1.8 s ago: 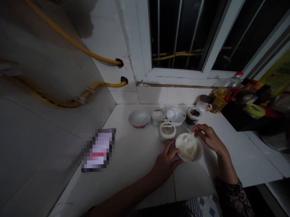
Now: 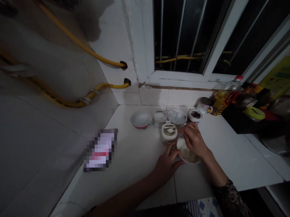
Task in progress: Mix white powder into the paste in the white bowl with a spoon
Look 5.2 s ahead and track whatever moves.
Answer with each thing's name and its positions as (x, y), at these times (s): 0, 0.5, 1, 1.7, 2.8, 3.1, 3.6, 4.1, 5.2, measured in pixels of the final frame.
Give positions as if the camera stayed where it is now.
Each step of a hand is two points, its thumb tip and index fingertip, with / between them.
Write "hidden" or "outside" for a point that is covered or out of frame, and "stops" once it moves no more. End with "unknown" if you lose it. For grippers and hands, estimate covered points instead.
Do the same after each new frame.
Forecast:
small white plastic spoon: (175, 131) (184, 128) (187, 144) (192, 138) (185, 130) (187, 147) (193, 140) (194, 138) (180, 128)
right hand: (183, 132)/(178, 133) (194, 125)/(191, 125) (188, 139)/(184, 143) (197, 133)/(194, 133) (196, 127)/(192, 128) (190, 139)/(187, 144) (198, 134)/(194, 134) (198, 134)/(196, 133) (190, 125)/(188, 125)

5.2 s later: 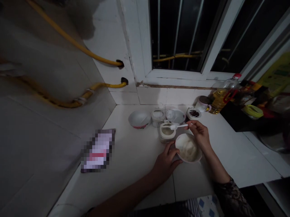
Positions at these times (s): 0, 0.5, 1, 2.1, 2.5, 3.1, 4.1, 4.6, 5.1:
small white plastic spoon: (179, 127) (188, 143) (194, 138) (174, 130) (181, 127) (187, 144) (190, 134) (172, 131) (190, 135)
right hand: (189, 124)/(187, 124) (194, 136)/(190, 139) (197, 133)/(195, 134) (183, 130)/(177, 130) (191, 124)/(188, 125) (191, 138)/(188, 141) (195, 130)/(192, 130) (182, 133)/(174, 133) (196, 128)/(193, 131)

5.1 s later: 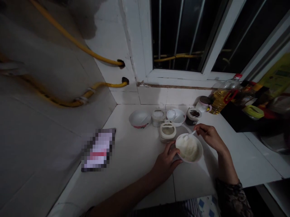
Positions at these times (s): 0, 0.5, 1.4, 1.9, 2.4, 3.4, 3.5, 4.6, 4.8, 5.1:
small white plastic spoon: (190, 135) (187, 144) (189, 134) (172, 131) (183, 128) (191, 144) (192, 142) (184, 128) (194, 138) (193, 148)
right hand: (196, 128)/(194, 131) (191, 137)/(189, 140) (194, 129)/(193, 129) (184, 135)/(175, 133) (193, 125)/(190, 127) (197, 137)/(194, 138) (198, 136)/(194, 136) (194, 124)/(191, 125) (200, 131)/(197, 134) (195, 140)/(193, 145)

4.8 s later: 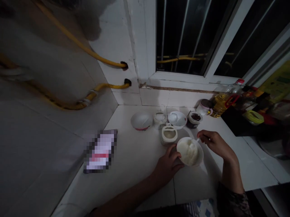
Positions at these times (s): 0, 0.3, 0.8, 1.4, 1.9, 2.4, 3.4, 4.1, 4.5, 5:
small white plastic spoon: (195, 142) (193, 152) (195, 146) (190, 136) (178, 134) (194, 144) (195, 149) (194, 149) (196, 150) (192, 154)
left hand: (181, 165)/(181, 158) (181, 164)/(181, 158) (181, 164)/(180, 158) (181, 164)/(181, 158) (181, 164)/(181, 158) (180, 165)/(179, 161) (182, 167)/(179, 164) (183, 167)/(179, 163) (183, 166)/(179, 162) (182, 165)/(180, 160)
right hand: (201, 136)/(198, 139) (196, 145)/(194, 149) (198, 140)/(196, 143) (195, 132)/(194, 133) (189, 136)/(182, 135) (206, 149)/(197, 147) (201, 156)/(195, 150) (202, 158)/(193, 153) (206, 160)/(197, 156) (200, 155)/(194, 154)

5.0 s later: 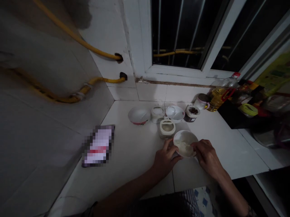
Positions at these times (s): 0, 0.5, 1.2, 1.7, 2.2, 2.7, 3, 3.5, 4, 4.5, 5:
small white plastic spoon: (189, 145) (190, 135) (188, 134) (189, 133) (179, 124) (175, 125) (186, 128) (187, 135) (187, 137) (188, 136) (189, 132)
right hand: (197, 146)/(191, 145) (193, 129)/(191, 133) (192, 129)/(190, 131) (193, 130)/(191, 131) (188, 121)/(186, 122) (186, 128)/(181, 127) (194, 124)/(192, 126) (190, 130)/(189, 134) (190, 133)/(188, 135) (193, 131)/(191, 133) (194, 128)/(192, 128)

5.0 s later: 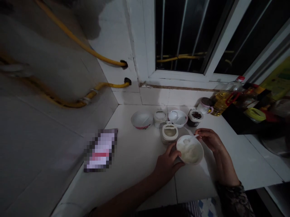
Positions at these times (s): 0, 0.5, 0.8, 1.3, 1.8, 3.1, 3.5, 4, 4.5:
small white plastic spoon: (192, 138) (174, 132) (177, 132) (189, 140) (190, 143) (175, 132) (189, 141) (189, 142) (191, 139)
right hand: (198, 134)/(196, 134) (184, 135)/(177, 135) (189, 134)/(184, 135) (193, 135)/(191, 138) (193, 136)/(191, 138) (185, 138)/(176, 136) (193, 135)/(191, 139) (193, 136)/(192, 138) (195, 135)/(193, 136)

